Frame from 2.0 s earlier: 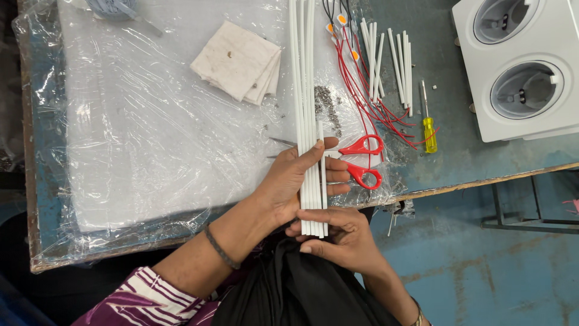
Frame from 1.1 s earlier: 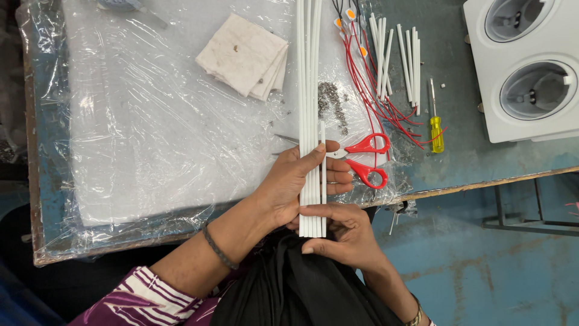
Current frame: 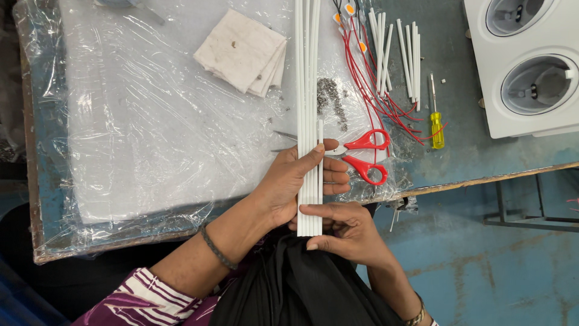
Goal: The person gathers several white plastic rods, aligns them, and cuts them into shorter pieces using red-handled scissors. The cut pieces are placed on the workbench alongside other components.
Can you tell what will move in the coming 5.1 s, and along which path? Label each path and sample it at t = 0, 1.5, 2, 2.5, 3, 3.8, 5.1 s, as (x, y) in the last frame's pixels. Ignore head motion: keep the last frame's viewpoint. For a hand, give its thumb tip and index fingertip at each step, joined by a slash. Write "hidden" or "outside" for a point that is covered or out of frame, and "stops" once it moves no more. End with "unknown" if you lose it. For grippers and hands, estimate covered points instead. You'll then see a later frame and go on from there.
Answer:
single short white rod: (320, 177) (322, 184) (311, 189) (317, 188) (317, 190) (319, 188) (310, 194)
left hand: (321, 144)/(336, 146) (323, 145)/(339, 152) (315, 149)/(328, 155) (318, 151)/(333, 157) (322, 150)/(335, 156) (324, 150)/(338, 156) (312, 152)/(324, 162)
right hand: (309, 245)/(301, 209) (302, 255)/(296, 222) (297, 243)/(289, 220) (300, 256)/(293, 223) (305, 263)/(291, 223) (302, 262)/(293, 223) (295, 252)/(286, 222)

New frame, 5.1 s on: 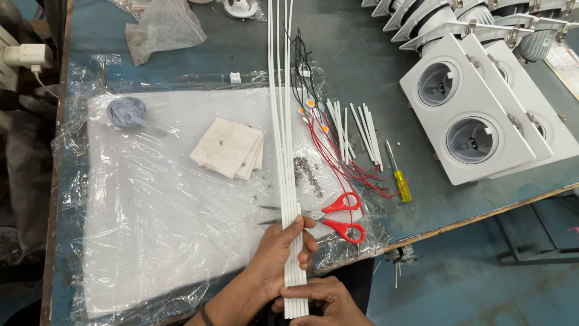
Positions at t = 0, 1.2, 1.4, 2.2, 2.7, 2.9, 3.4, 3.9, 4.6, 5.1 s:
bundle of long white rods: (286, 161) (229, 155) (223, 160) (231, 182) (239, 190) (240, 195) (234, 201) (231, 204) (231, 205) (237, 202)
red-handled scissors: (318, 216) (338, 203) (360, 195) (310, 296) (247, 307) (244, 307) (236, 315) (234, 319) (234, 323) (239, 324)
single short white rod: (303, 259) (221, 241) (205, 278) outside outside outside outside outside outside outside
left hand: (298, 218)/(311, 226) (227, 196)/(236, 209) (216, 225)/(225, 241) (205, 293)/(213, 324) (204, 319)/outside (204, 324)/outside outside outside outside outside
right hand: (295, 323)/(284, 291) (375, 212)/(376, 187) (401, 205)/(396, 183) (334, 313)/(333, 309) outside/(295, 319) outside/(293, 322) outside outside outside outside

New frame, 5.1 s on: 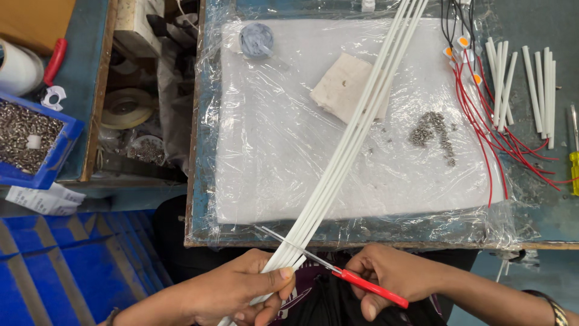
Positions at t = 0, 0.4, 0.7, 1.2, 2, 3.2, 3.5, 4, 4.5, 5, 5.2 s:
bundle of long white rods: (346, 152) (348, 153) (349, 154) (348, 152) (342, 151) (338, 148) (340, 146) (347, 132) (351, 127) (355, 122) (363, 101)
left hand: (290, 269)/(281, 298) (292, 267)/(283, 299) (292, 267)/(285, 297) (290, 267)/(279, 297) (286, 262)/(278, 288) (281, 257)/(273, 284) (285, 264)/(277, 291) (285, 270)/(274, 300) (283, 266)/(271, 295) stops
right hand: (365, 324)/(370, 296) (367, 325)/(366, 300) outside/(365, 301) (360, 322)/(360, 302) (361, 318)/(371, 296) (356, 314)/(372, 298) (357, 318)/(372, 296) (354, 317)/(367, 296) (352, 316)/(367, 296) (350, 315)/(366, 299) (347, 309)/(364, 294)

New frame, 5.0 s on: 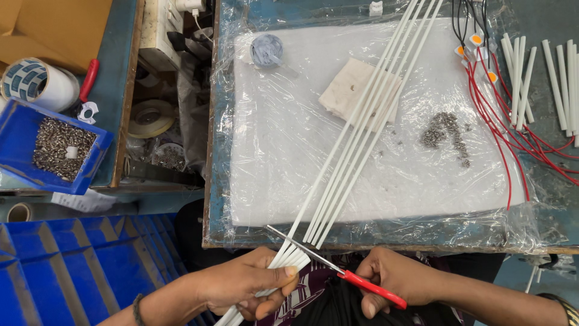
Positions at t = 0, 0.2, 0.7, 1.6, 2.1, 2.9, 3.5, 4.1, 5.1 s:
bundle of long white rods: (365, 125) (373, 104) (373, 104) (373, 104) (373, 104) (373, 104) (376, 112) (366, 101) (430, 100)
red-handled scissors: (337, 270) (339, 262) (537, 230) (556, 248) (532, 247) (430, 142) (446, 159) (520, 201) (442, 201)
bunch of short white rod pieces: hidden (264, 287) (412, 165) (501, 83) (546, 88) stops
single short white rod: hidden hidden hidden (486, 52) (339, 77) (297, 170) (320, 204) (326, 174) hidden
left hand: (294, 266)/(283, 293) (294, 266)/(283, 294) (440, 125)/(439, 145) (516, 29)/(519, 40) (364, 56)/(353, 70) (310, 150)/(313, 160) (343, 187)/(348, 193) (350, 161)/(361, 160) (427, 182)/(440, 178)
right hand: (364, 319)/(382, 304) (361, 313)/(379, 299) (564, 293)/(447, 246) (575, 293)/(477, 257) (522, 295)/(455, 255) (417, 173)/(375, 160) (433, 190)/(386, 184) (490, 231)/(509, 207) (416, 293)/(414, 233)

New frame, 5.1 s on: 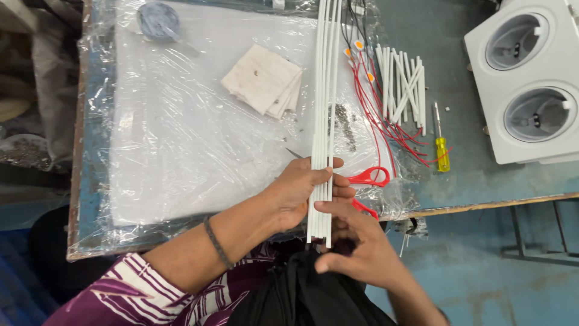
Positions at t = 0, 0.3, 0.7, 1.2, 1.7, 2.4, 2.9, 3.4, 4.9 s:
bundle of long white rods: (325, 91) (325, 94) (330, 93) (330, 94) (329, 94) (331, 100) (330, 104) stops
left hand: (327, 168)/(337, 164) (330, 171)/(340, 166) (337, 155)/(347, 169) (335, 159)/(349, 172) (337, 160)/(348, 173) (338, 155)/(356, 168) (340, 158)/(355, 171) (338, 158)/(354, 171) (341, 164)/(358, 173)
right hand: (319, 267)/(317, 214) (307, 251)/(311, 219) (317, 265)/(317, 224) (316, 266)/(311, 228) (316, 259)/(312, 230) (315, 265)/(312, 243) (313, 265)/(312, 242) (321, 271)/(314, 239) (314, 274)/(311, 240)

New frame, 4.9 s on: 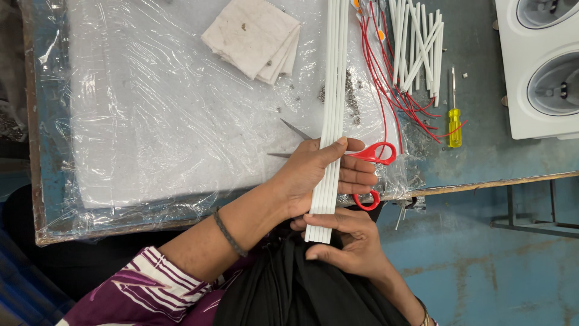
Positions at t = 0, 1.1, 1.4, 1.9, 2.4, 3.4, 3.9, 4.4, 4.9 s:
right hand: (309, 252)/(307, 218) (310, 238)/(309, 215) (310, 238)/(309, 215) (313, 248)/(312, 215) (319, 248)/(317, 221) (315, 243)/(310, 217) (314, 239)/(310, 216) (314, 245)/(311, 215) (316, 245)/(313, 213)

